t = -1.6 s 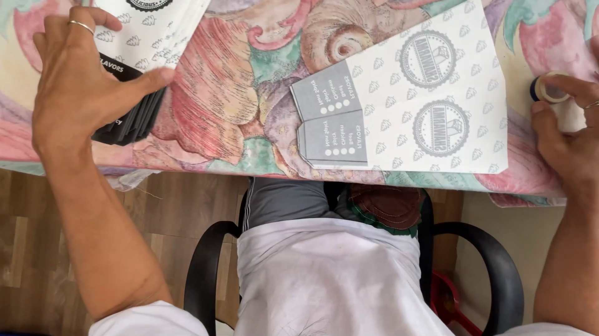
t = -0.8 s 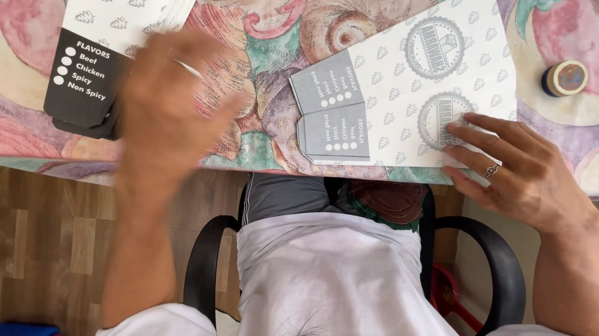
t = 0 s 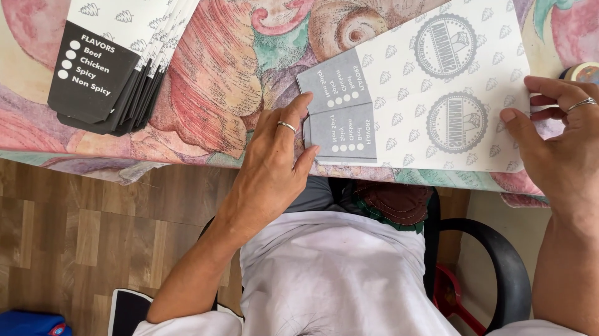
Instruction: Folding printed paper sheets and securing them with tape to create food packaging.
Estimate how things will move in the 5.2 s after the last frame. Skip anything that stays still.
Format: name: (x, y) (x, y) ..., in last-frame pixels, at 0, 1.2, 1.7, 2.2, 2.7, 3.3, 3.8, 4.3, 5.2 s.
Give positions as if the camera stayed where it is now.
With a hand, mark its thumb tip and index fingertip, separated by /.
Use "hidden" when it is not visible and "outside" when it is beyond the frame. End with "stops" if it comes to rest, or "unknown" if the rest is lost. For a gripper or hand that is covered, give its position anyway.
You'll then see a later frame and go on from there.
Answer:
left hand: (316, 149)/(307, 96) (330, 167)/(299, 82) (330, 165)/(296, 84) (330, 159)/(325, 124) (332, 159)/(324, 130) stops
right hand: (508, 111)/(529, 82) (524, 111)/(538, 67) (502, 172)/(539, 114) (502, 169)/(515, 141) (407, 164)/(416, 155) (413, 158)/(416, 151) (418, 153)/(415, 149) (417, 145)/(415, 146) (404, 158)/(412, 149)

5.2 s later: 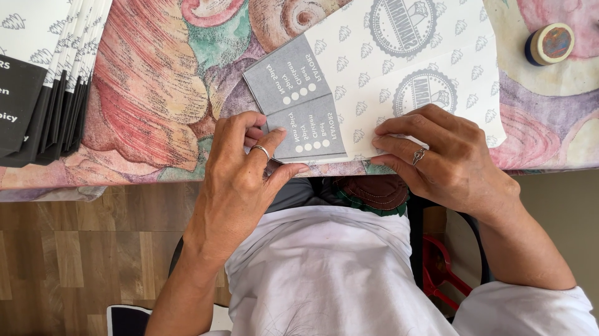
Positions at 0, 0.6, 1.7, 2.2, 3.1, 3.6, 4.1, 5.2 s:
printed shawarma wrapper sheet: (380, 79) (380, 79) (379, 79) (378, 79) (382, 71) (380, 67) (382, 72) (385, 82)
left hand: (301, 164)/(279, 133) (300, 158)/(281, 132) (287, 150)/(287, 150) (293, 154)/(285, 158) (291, 142)/(281, 152) (290, 142)/(283, 150) (313, 166)/(318, 160) (347, 184)/(387, 146)
right hand: (373, 153)/(380, 142) (371, 156)/(379, 143) (359, 142)/(355, 141) (359, 149)/(352, 150) (349, 138)/(354, 138) (347, 134)/(354, 136) (348, 138)/(357, 137) (409, 140)/(425, 139)

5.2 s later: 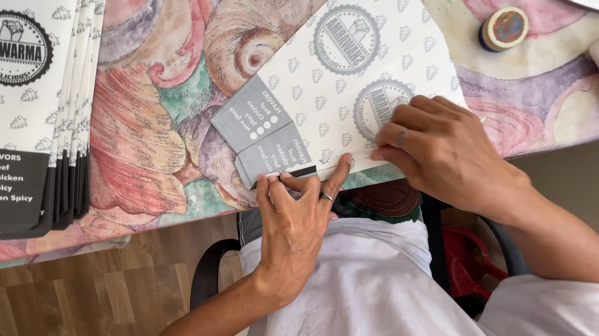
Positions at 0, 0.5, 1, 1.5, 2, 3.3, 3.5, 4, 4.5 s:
left hand: (331, 198)/(351, 160) (325, 191)/(369, 158) (302, 178)/(374, 153) (277, 181)/(375, 150) (294, 180)/(375, 151) (289, 178)/(375, 149) (289, 178)/(376, 150) (289, 178)/(376, 149) (297, 177)/(376, 150)
right hand: (371, 150)/(387, 146) (396, 138)/(405, 133) (432, 135)/(438, 129) (425, 132)/(430, 126) (480, 62)/(508, 48) (435, 129)/(440, 124) (436, 125)/(445, 123) (434, 126)/(442, 120) (466, 83)/(498, 57)

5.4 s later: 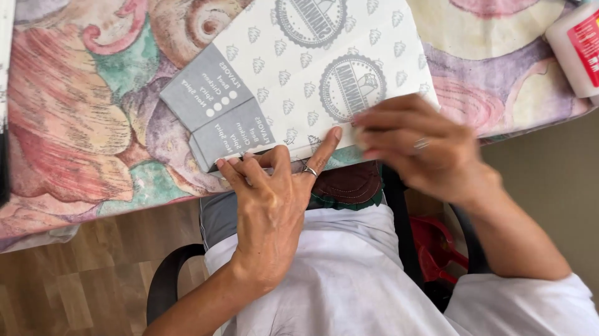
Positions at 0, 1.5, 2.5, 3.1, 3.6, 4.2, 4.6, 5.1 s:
printed shawarma wrapper sheet: (299, 80) (284, 85) (299, 84) (296, 83) (295, 89) (293, 79) (280, 60) (279, 50)
small round tape roll with colorful top: (367, 136) (257, 153) (202, 155) (168, 161) (140, 166) stops
left hand: (265, 160)/(343, 129) (286, 177)/(263, 150) (234, 166)/(209, 161) (184, 158)/(177, 154) (204, 161)/(214, 192) (285, 182)/(265, 162) (284, 160)/(257, 131) (290, 156)/(259, 127)
right hand: (381, 141)/(374, 135) (279, 165)/(274, 123) (320, 145)/(316, 144) (322, 139)/(314, 143) (318, 142)/(313, 142) (306, 132)/(318, 143) (302, 122)/(302, 127) (298, 114)/(292, 111)

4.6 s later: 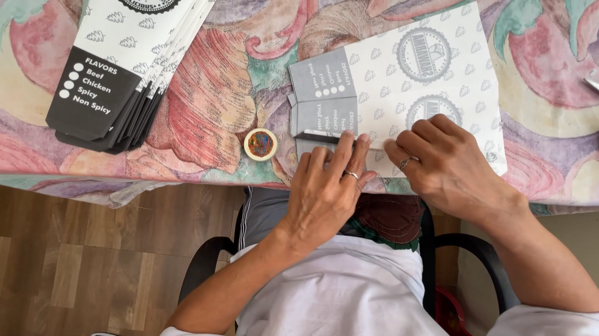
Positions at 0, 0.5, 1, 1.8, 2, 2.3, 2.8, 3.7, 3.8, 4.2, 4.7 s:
printed shawarma wrapper sheet: (401, 91) (398, 85) (397, 105) (393, 117) (395, 118) (398, 120) (407, 121) stops
left hand: (374, 170)/(364, 140) (377, 169)/(360, 139) (379, 175)/(359, 139) (355, 156)/(350, 146) (341, 127)/(326, 157) (337, 128)/(330, 154) (336, 126)/(328, 150) (355, 130)/(342, 158) (352, 134)/(344, 163) (364, 133)/(358, 157) (367, 142)/(372, 149)
right hand: (401, 143)/(397, 148) (398, 136)/(392, 133) (385, 33)/(385, 30) (394, 146)/(390, 144) (392, 147)/(389, 146) (407, 151)/(405, 149) (451, 153)/(451, 154) (464, 161)/(467, 157) (479, 160)/(480, 158) (475, 163)/(486, 160) (477, 162)/(484, 161)

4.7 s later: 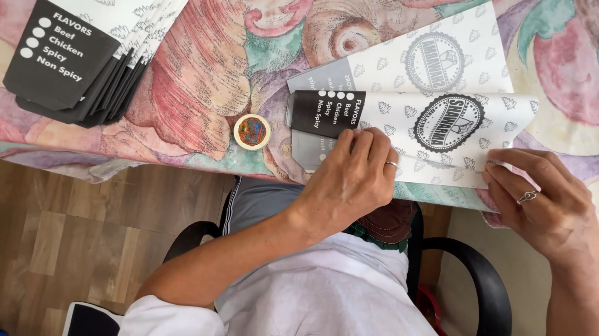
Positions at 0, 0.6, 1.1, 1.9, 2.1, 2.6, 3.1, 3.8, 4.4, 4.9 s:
printed shawarma wrapper sheet: (414, 126) (408, 123) (416, 122) (397, 117) (395, 120) (396, 134) (397, 122) (398, 122) (404, 124) (414, 122)
small round tape roll with colorful top: (252, 132) (252, 132) (260, 119) (361, 93) (483, 100) (300, 103) (466, 102) (469, 139) (445, 106) (520, 93)
left hand: (372, 142)/(377, 150) (405, 215)/(411, 140) (370, 167)/(397, 157) (368, 169)/(402, 150) (354, 168)/(409, 144) (374, 172)/(406, 154) (353, 170)/(409, 147) (357, 161)/(415, 147) (373, 156)/(416, 145) (391, 155)/(422, 147)
right hand: (485, 174)/(493, 173) (491, 169)/(469, 166) (237, 140)/(240, 127) (354, 109)/(337, 94) (471, 114)/(468, 95) (297, 113)/(279, 107) (453, 116)/(446, 100) (477, 153)/(474, 135) (442, 124)/(441, 100) (522, 104)/(529, 86)

